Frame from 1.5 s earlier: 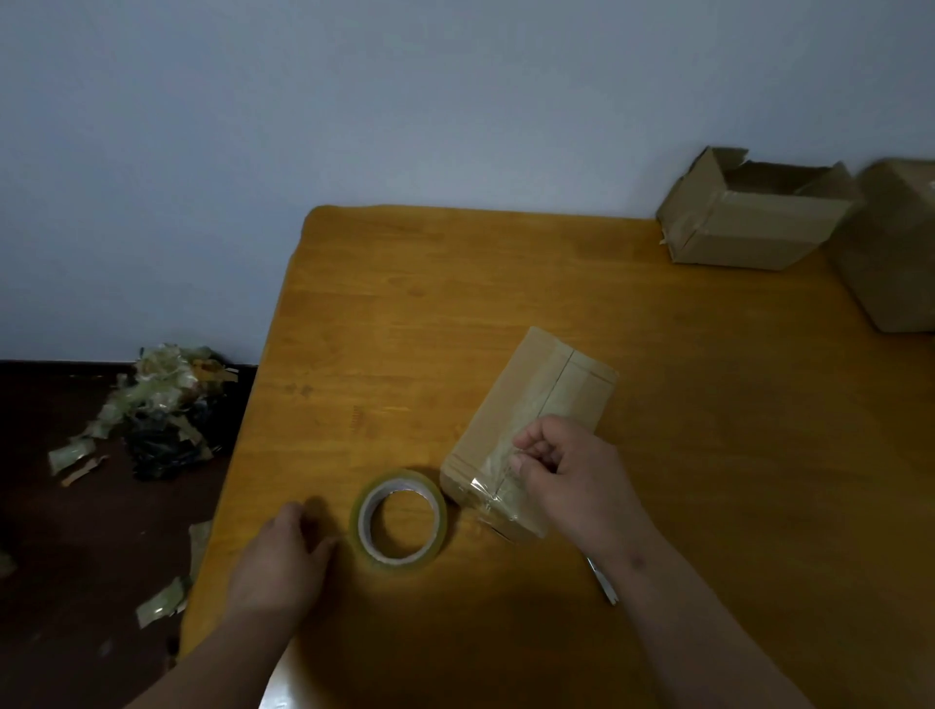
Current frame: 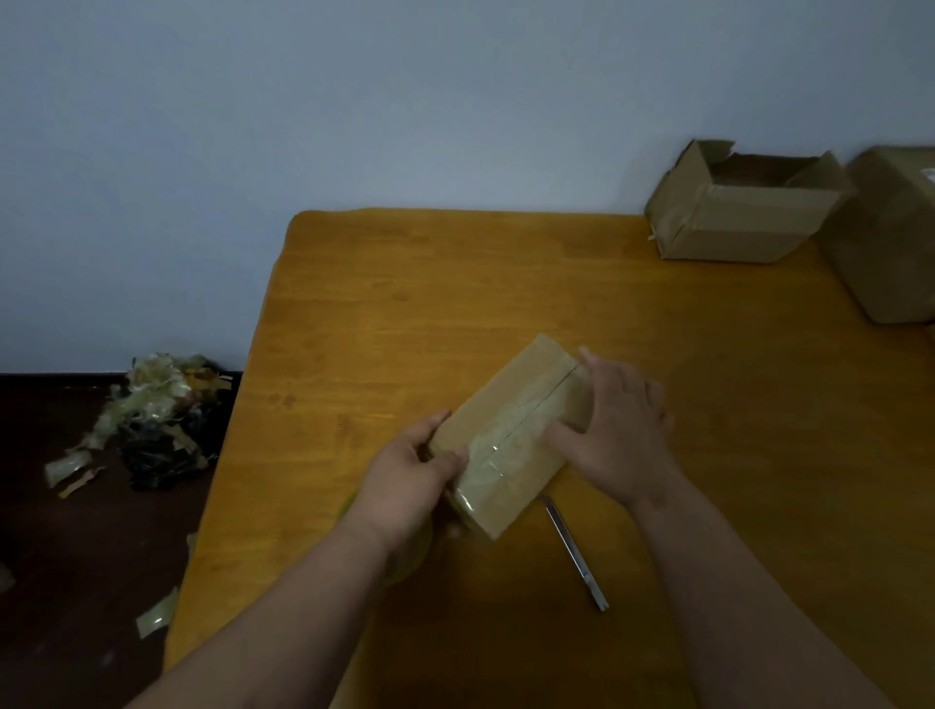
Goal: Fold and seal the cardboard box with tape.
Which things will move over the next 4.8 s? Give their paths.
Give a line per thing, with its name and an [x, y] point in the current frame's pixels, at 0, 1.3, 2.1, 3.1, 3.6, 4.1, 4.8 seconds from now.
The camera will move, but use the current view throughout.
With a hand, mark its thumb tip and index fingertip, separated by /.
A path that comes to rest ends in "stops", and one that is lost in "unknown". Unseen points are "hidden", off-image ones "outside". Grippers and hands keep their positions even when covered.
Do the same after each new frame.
small sealed cardboard box: [514, 434] [507, 407] [496, 429] [483, 401] [480, 403] [482, 381] [660, 428]
left hand: [472, 451]/[457, 409] [433, 353]/[452, 388] [431, 347]/[432, 371] [490, 373]/[394, 332] [414, 368]/[414, 366] [408, 351]/[422, 365] [625, 353]/[602, 327]
right hand: [531, 424]/[583, 340] [554, 361]/[554, 377] [557, 346]/[543, 373] [481, 370]/[566, 326] [563, 358]/[546, 353] [573, 346]/[561, 336] [777, 449]/[773, 428]

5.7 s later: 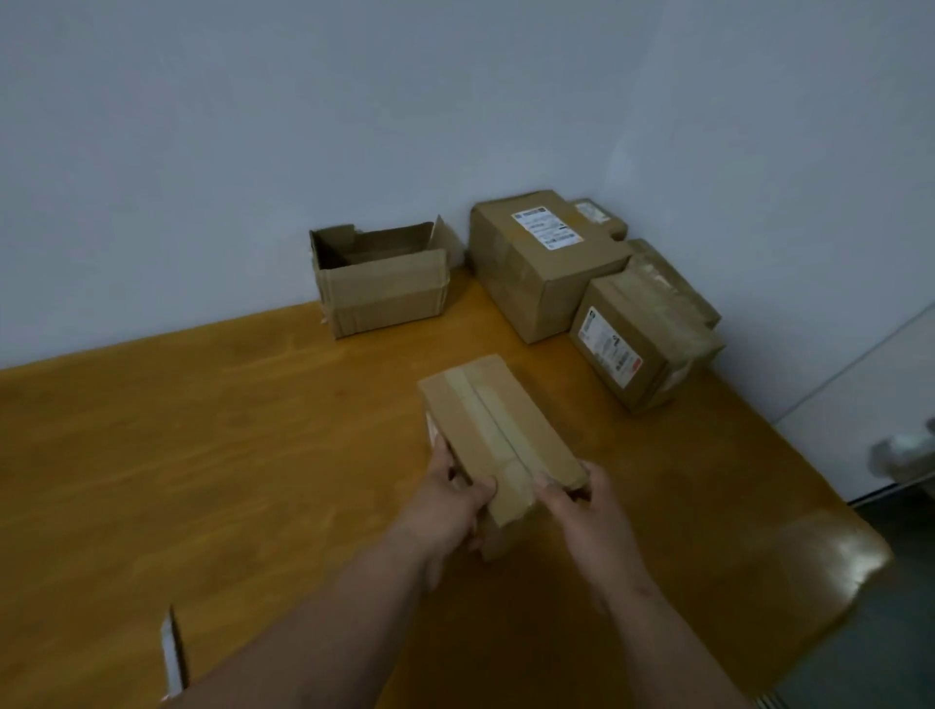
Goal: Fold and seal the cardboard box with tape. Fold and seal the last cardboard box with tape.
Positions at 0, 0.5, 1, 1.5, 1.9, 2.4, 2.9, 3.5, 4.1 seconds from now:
small sealed cardboard box: [494, 446] [602, 363] [594, 351] [594, 351] [594, 351] [594, 351] [594, 351] hidden hidden
cardboard box with torn flaps: [383, 278] [383, 278] [383, 278] [392, 274] [367, 300] [290, 415] outside outside outside
left hand: [493, 471]/[449, 414] [609, 381]/[580, 345] [404, 306]/[359, 289] [340, 297]/[340, 280] [303, 341]/[303, 337] [237, 503]/[238, 472] outside outside outside
right hand: [538, 468]/[561, 451] [634, 375]/[685, 372] [471, 297]/[478, 267] [417, 281]/[402, 269] [418, 316]/[454, 279] [322, 431]/[373, 396] outside outside outside

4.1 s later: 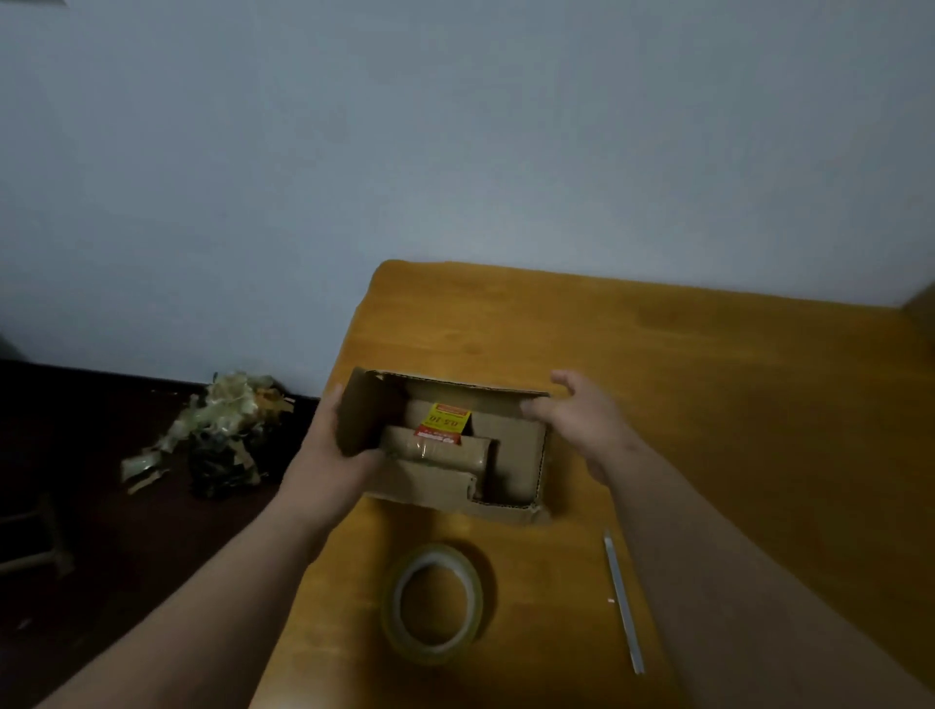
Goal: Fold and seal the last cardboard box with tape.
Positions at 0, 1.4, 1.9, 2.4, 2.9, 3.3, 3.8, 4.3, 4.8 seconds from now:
cardboard box with torn flaps: [447, 444] [447, 481] [457, 479] [455, 479] [455, 483] [456, 486] [466, 480] stops
left hand: [386, 448]/[353, 378] [397, 465]/[359, 376] [400, 468]/[401, 430] [477, 490]/[473, 458] [473, 485]/[471, 486] [472, 483]/[473, 482] [294, 469]/[292, 458] [358, 608]/[376, 557] [371, 603]/[388, 578]
right hand: [522, 401]/[547, 371] [494, 473]/[543, 419] [498, 477]/[522, 440] [477, 477]/[478, 460] [479, 487]/[476, 498] [479, 479]/[479, 493] [481, 527]/[485, 511] [403, 661]/[405, 634] [410, 666]/[414, 644]

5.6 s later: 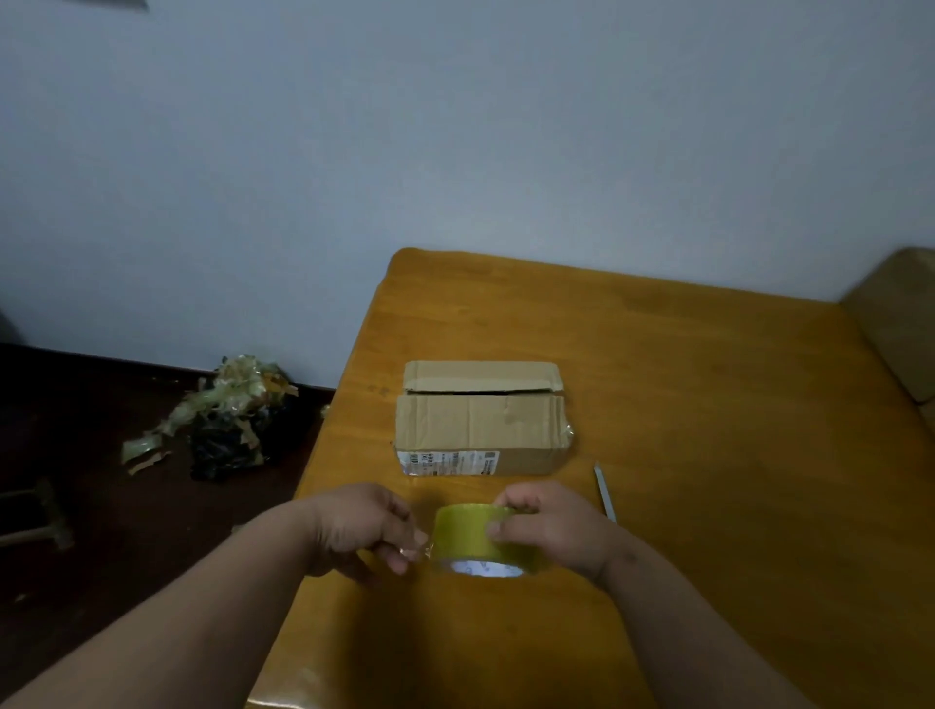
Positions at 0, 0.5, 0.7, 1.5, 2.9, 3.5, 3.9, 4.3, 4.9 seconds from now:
roll of clear packing tape: [484, 539] [536, 541] [547, 540] [560, 534] stops
slim metal utility knife: [605, 497] [605, 497] [605, 497] [605, 497] [597, 509] [525, 542] [492, 584] [485, 566] [486, 571]
strip of clear tape: hidden [458, 517] [456, 513] [460, 488] [445, 547] [447, 557] [427, 565] [428, 562] [431, 555]
left hand: [423, 543]/[419, 548] [425, 515]/[429, 518] [413, 508]/[415, 505] [398, 439]/[396, 452] [387, 523]/[374, 561] [390, 537]/[377, 574] [390, 545]/[376, 586] [400, 547]/[378, 588] [404, 529]/[381, 565]
right hand: [482, 527]/[490, 535] [509, 517]/[537, 531] [554, 534]/[555, 535] [555, 511]/[576, 523] [619, 534]/[619, 540] [530, 569]/[522, 567] [496, 604]/[484, 570] [498, 582]/[485, 566] [506, 582]/[489, 582]

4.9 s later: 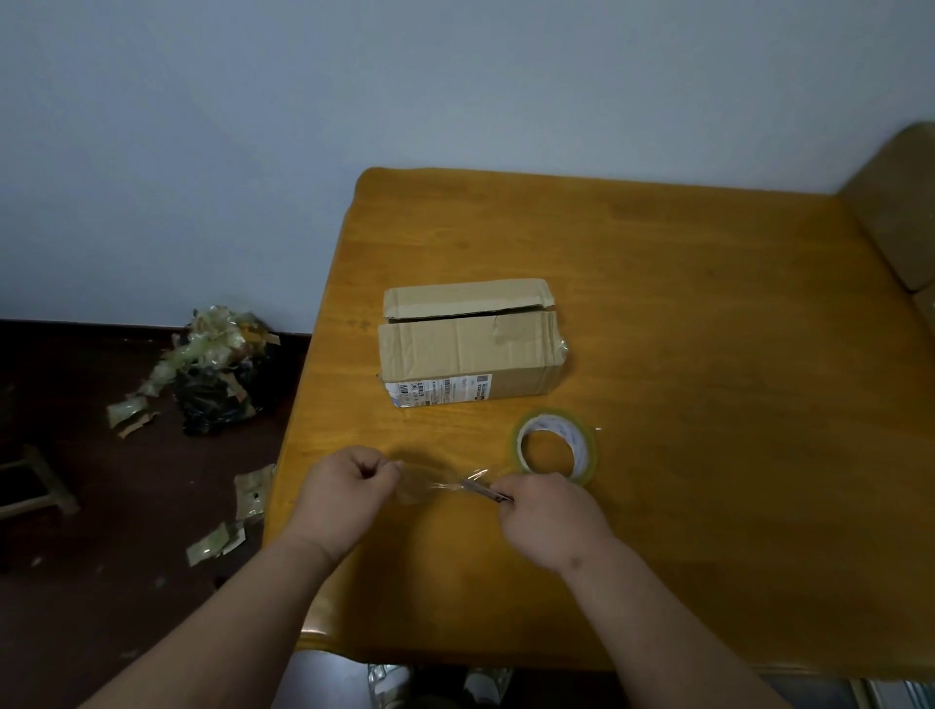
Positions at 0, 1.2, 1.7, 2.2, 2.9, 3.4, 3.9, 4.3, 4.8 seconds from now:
roll of clear packing tape: [552, 449] [552, 449] [552, 449] [504, 433] [532, 447] [540, 451] [561, 450] stops
slim metal utility knife: [486, 491] [491, 503] [508, 505] [446, 452] [443, 455] [451, 453] [474, 441] [477, 446] [482, 445]
strip of clear tape: [430, 481] [424, 495] [414, 493] [397, 498] [392, 486] [396, 459] [374, 459] [378, 470] [389, 472]
left hand: [399, 459]/[380, 496] [391, 482]/[371, 489] [385, 491]/[361, 496] [373, 503]/[351, 509] [370, 479]/[346, 501] [369, 453]/[358, 454] [367, 436]/[349, 452] [370, 448]/[354, 467] [380, 451]/[365, 471]
right hand: [508, 500]/[491, 501] [522, 482]/[508, 498] [556, 513]/[536, 510] [457, 464]/[439, 432] [449, 458]/[451, 458] [465, 452]/[467, 453] [490, 443]/[483, 443] [499, 444]/[475, 434] [497, 450]/[481, 428]

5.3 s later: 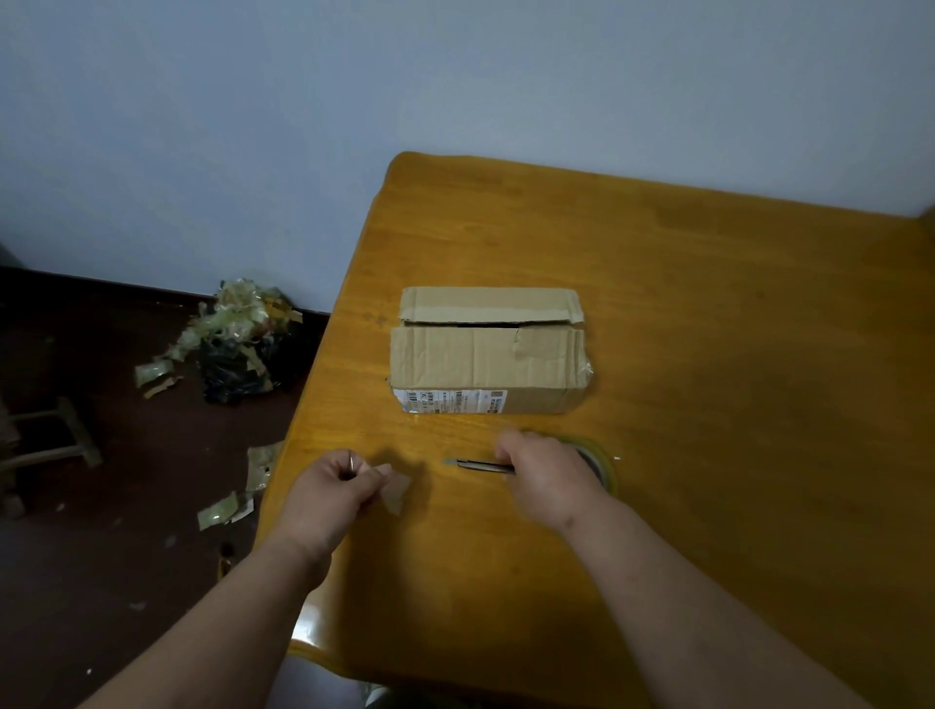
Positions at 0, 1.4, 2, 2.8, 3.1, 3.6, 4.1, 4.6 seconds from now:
slim metal utility knife: [484, 466] [624, 397] hidden hidden hidden hidden hidden hidden
strip of clear tape: [394, 491] [434, 463] [526, 429] [502, 383] [497, 371] [501, 349] stops
left hand: [388, 467]/[365, 486] [421, 440]/[401, 452] [506, 403]/[481, 406] [459, 372]/[445, 386] [447, 355]/[433, 380] [458, 337]/[439, 361] [445, 337]/[429, 354] [454, 341]/[438, 356]
right hand: [512, 468]/[495, 454] [620, 438]/[624, 419] [608, 387]/[593, 395] [552, 367]/[554, 375] [554, 356]/[554, 370] [557, 327]/[555, 310] [547, 332]/[551, 312] [547, 337]/[554, 311]

